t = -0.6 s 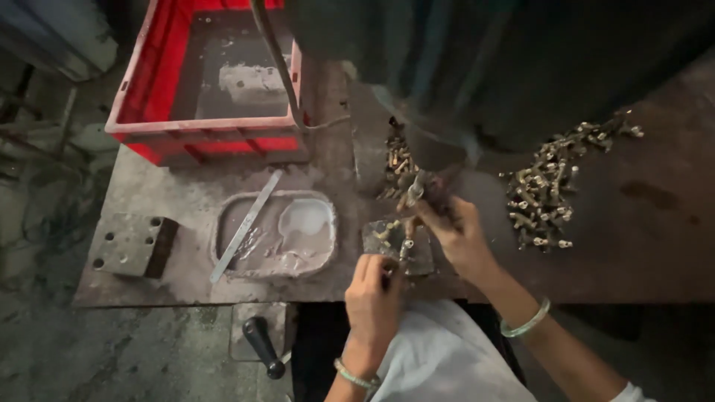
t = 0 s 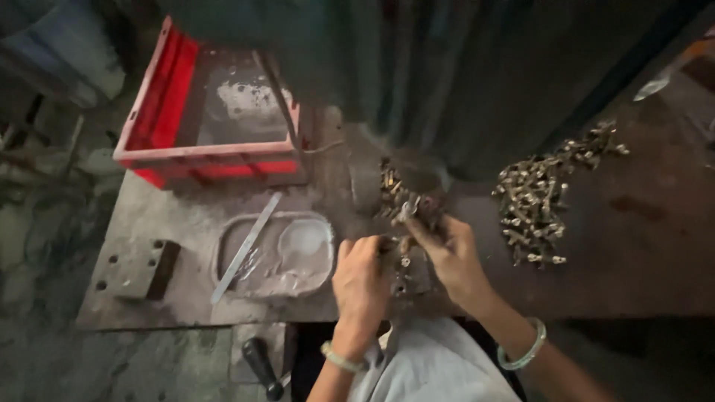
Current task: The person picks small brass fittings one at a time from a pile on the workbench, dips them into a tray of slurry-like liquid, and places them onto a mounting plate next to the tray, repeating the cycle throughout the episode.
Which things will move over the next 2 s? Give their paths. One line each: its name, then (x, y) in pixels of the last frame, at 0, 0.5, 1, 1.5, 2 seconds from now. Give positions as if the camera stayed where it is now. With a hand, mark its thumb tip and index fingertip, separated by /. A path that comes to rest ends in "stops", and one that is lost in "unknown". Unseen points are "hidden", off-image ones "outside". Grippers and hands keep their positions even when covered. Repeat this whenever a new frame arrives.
small brass fitting: (373, 267) (367, 279) (372, 263) (380, 239) (380, 239)
dark hand tool with metal tip: (421, 212) (421, 213) (422, 225) (451, 320) (412, 261)
left hand: (386, 258)/(382, 242) (367, 287)/(356, 264) (398, 247)/(406, 224) (383, 301)/(383, 287) (401, 278)/(394, 253)
right hand: (412, 218)/(403, 217) (411, 220)/(400, 219) (416, 239)/(409, 229) (444, 324)/(437, 304) (425, 272)/(418, 259)

